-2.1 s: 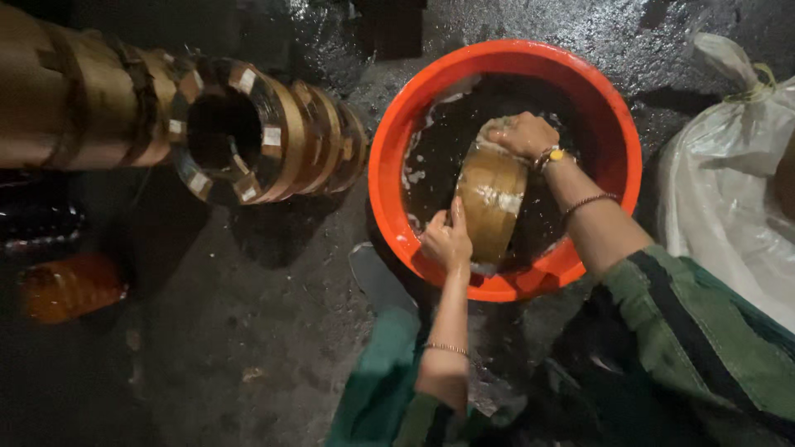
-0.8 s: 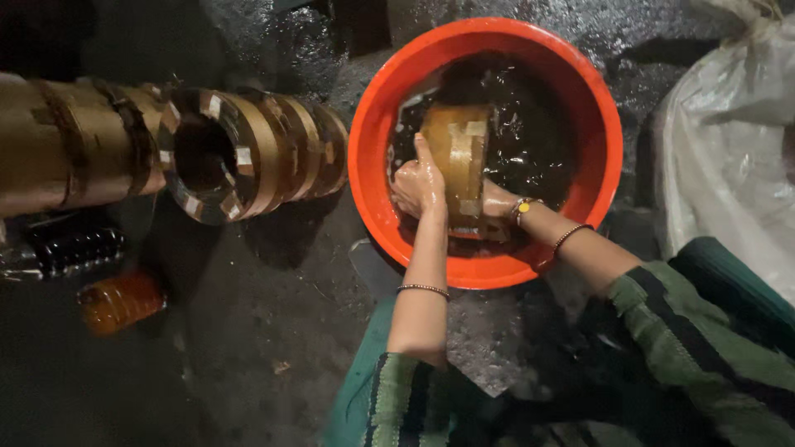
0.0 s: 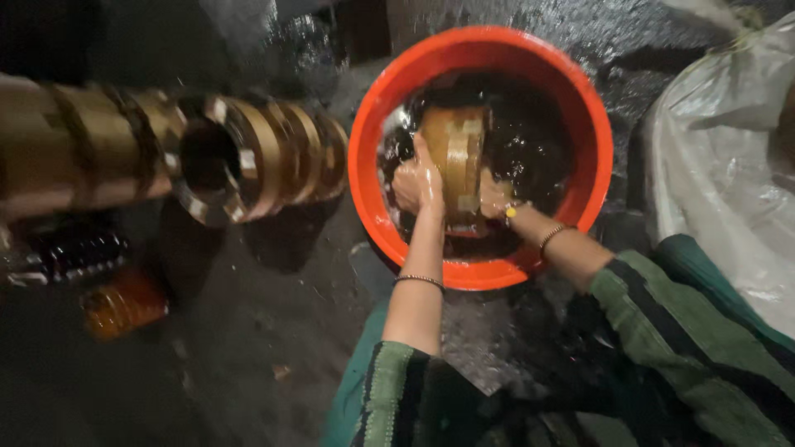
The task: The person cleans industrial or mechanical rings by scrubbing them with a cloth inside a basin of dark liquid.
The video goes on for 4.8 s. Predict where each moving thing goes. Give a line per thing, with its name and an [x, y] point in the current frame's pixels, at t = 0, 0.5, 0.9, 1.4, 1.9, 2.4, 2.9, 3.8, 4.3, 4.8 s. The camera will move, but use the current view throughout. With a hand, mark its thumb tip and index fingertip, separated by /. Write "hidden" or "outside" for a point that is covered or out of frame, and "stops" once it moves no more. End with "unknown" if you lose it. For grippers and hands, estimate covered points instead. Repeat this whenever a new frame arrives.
wet off-white cloth: [502, 190] [486, 169] [475, 195] [493, 186] [511, 178] [493, 186] [485, 202] [509, 169] [468, 222] [469, 223]
left hand: [417, 132]/[425, 168] [431, 200]/[425, 190] [432, 142]/[414, 176] [437, 105]/[412, 147] [444, 106]/[420, 148] [423, 157]/[434, 163] [432, 154]/[423, 192] [430, 111]/[406, 153] [426, 115]/[406, 157] [420, 115]/[396, 142]
right hand: [460, 167]/[454, 167] [494, 132]/[476, 142] [473, 156]/[451, 170] [467, 171]/[457, 160] [457, 175]/[453, 172] [498, 153]/[489, 165] [473, 162]/[457, 174] [456, 178]/[452, 173] [450, 183]/[437, 178] [472, 166]/[471, 163]

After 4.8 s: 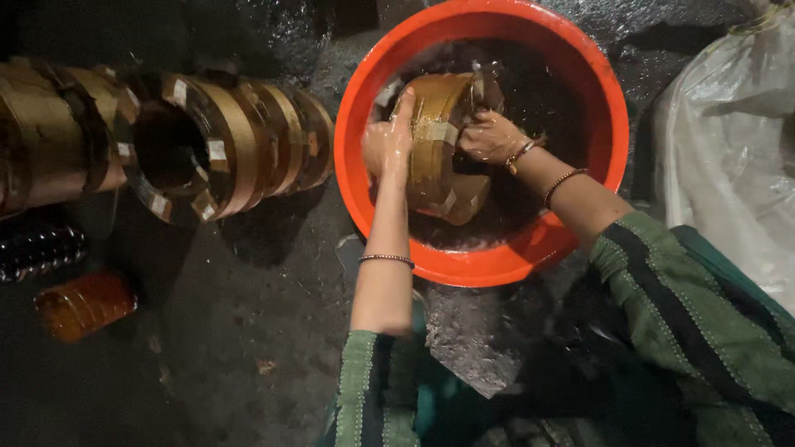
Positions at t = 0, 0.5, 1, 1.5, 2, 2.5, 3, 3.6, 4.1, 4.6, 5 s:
brown taped coil ring: [447, 147] [446, 142] [444, 140] [449, 138] [447, 144] [445, 144] [457, 160] [456, 160] [451, 180] [450, 185] [437, 170]
wet off-white cloth: [465, 207] [467, 208] [530, 109] [537, 121] [471, 185] hidden hidden [474, 198] [485, 199] [472, 179] [462, 165]
left hand: [412, 89]/[388, 120] [406, 90]/[375, 98] [397, 91]/[377, 107] [397, 96]/[379, 122] [406, 94]/[391, 132] [413, 94]/[393, 136] [421, 115]/[415, 160] [405, 128]/[407, 143] [421, 153]/[417, 181] [425, 152]/[414, 173] [389, 145]/[394, 169]
right hand: [469, 146]/[468, 144] [450, 185]/[442, 179] [521, 140]/[529, 114] [512, 153]/[518, 122] [453, 144]/[439, 142] [466, 145]/[467, 142] [454, 175]/[443, 175] [444, 219]/[448, 163] [466, 188]/[450, 189] [477, 158]/[459, 156] [504, 163]/[499, 147]

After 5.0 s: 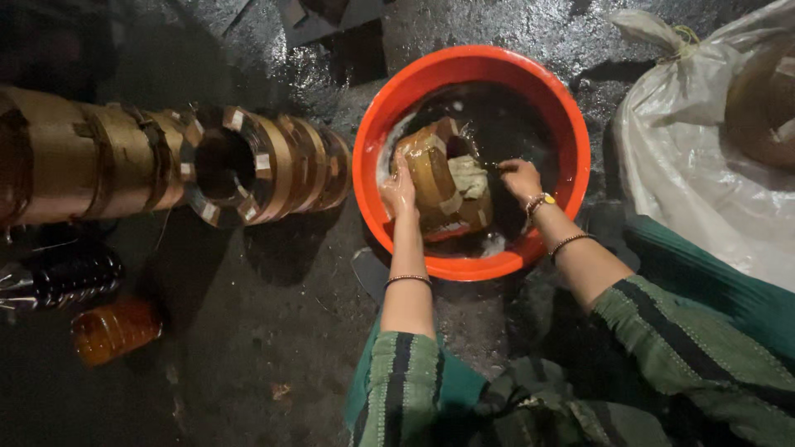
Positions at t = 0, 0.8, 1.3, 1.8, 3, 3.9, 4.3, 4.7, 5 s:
brown taped coil ring: [443, 179] [441, 173] [454, 172] [463, 158] [413, 192] [431, 191] [438, 198] [454, 185] [460, 172]
wet off-white cloth: [467, 175] [467, 175] [424, 183] [416, 190] [420, 193] [445, 171] [423, 191] [441, 179] [421, 210]
left hand: [401, 155]/[405, 179] [387, 172]/[403, 188] [411, 169]/[417, 174] [394, 173]/[397, 168] [395, 181]/[353, 172] [388, 211]/[383, 205] [386, 218]/[395, 212] [395, 203]/[412, 196] [399, 201]/[426, 186]
right hand: [504, 175]/[499, 162] [471, 180]/[471, 174] [454, 144]/[466, 149] [474, 110]/[489, 127] [447, 189]/[432, 178] [454, 175]/[443, 162] [437, 203]/[423, 198] [446, 201]/[433, 186] [431, 231]/[419, 213]

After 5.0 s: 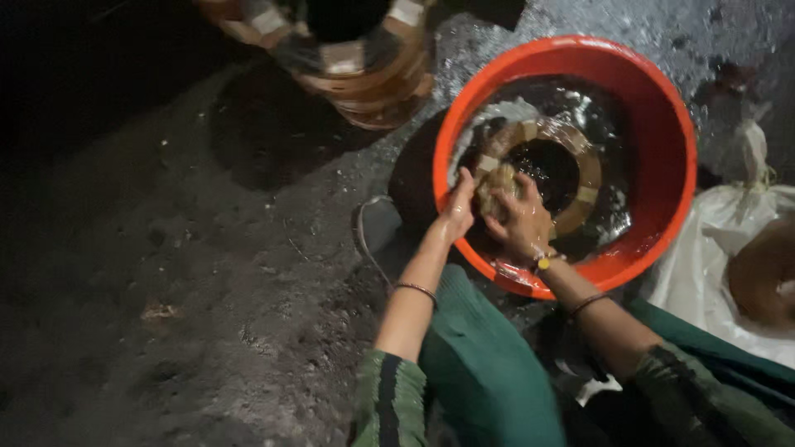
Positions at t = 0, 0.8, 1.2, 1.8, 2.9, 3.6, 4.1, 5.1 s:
brown taped coil ring: [537, 178] [533, 181] [528, 192] [521, 179] [522, 178] [528, 181] stops
wet off-white cloth: [497, 190] [486, 159] [480, 191] [475, 192] [503, 184] [510, 201] hidden hidden
left hand: [461, 169]/[484, 172] [463, 180]/[467, 174] [456, 193]/[469, 189] [460, 189]/[463, 184] [441, 188]/[457, 180] [440, 192]/[458, 189] [461, 194]/[460, 186] [483, 214]/[452, 178]
right hand: [493, 216]/[496, 190] [480, 170]/[488, 150] [464, 202]/[467, 188] [462, 197]/[468, 186] [466, 184]/[465, 167] [457, 193]/[461, 185] [469, 138]/[471, 113] [505, 104]/[514, 95]

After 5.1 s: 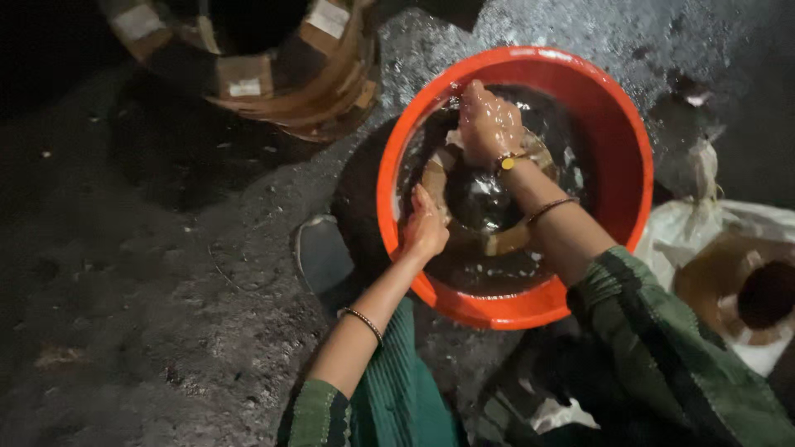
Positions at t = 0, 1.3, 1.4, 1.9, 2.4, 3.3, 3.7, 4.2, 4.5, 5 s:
brown taped coil ring: [487, 189] [491, 177] [489, 181] [487, 166] [485, 165] [504, 165] [517, 176] stops
wet off-white cloth: hidden [571, 209] [553, 208] [543, 164] [537, 165] [499, 168] [506, 184] [471, 184] [478, 148] [512, 184]
left hand: [444, 218]/[413, 180] [450, 215]/[419, 175] [451, 214]/[419, 175] [448, 210]/[419, 173] [451, 209]/[415, 174] [466, 187]/[444, 132] [443, 163]/[441, 159] [434, 191]/[442, 188] [447, 201]/[441, 194] [458, 206]/[447, 202]
right hand: [469, 107]/[478, 98] [586, 201]/[592, 202] [546, 211]/[581, 200] [533, 166]/[545, 156] [519, 169]/[538, 153] [495, 203]/[489, 179] [502, 206]/[500, 183] [452, 191]/[456, 181] [475, 147]/[481, 136] [511, 205]/[503, 186]

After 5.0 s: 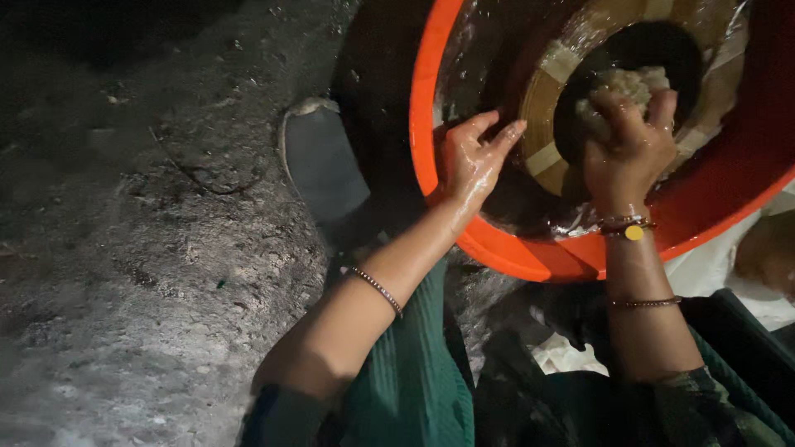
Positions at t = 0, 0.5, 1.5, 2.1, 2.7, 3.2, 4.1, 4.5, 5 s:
brown taped coil ring: [627, 93] [597, 117] [581, 118] [616, 91] [634, 37] [634, 36] [635, 54] stops
wet off-white cloth: [621, 99] [621, 99] [596, 102] [626, 91] hidden hidden hidden hidden hidden
left hand: [516, 123]/[499, 113] [510, 128]/[506, 112] [517, 133]/[512, 123] [575, 112]/[561, 114] [652, 80]/[642, 73] [657, 88]/[645, 72] [615, 114]/[606, 114] [615, 113]/[606, 113] [625, 111]/[613, 114]
right hand: [603, 134]/[603, 102] [606, 147]/[600, 117] [559, 159]/[576, 110] [563, 165]/[600, 116] [593, 145]/[631, 99] [589, 147]/[623, 104] [624, 132]/[643, 114] [634, 113]/[650, 104] [638, 121]/[640, 125]

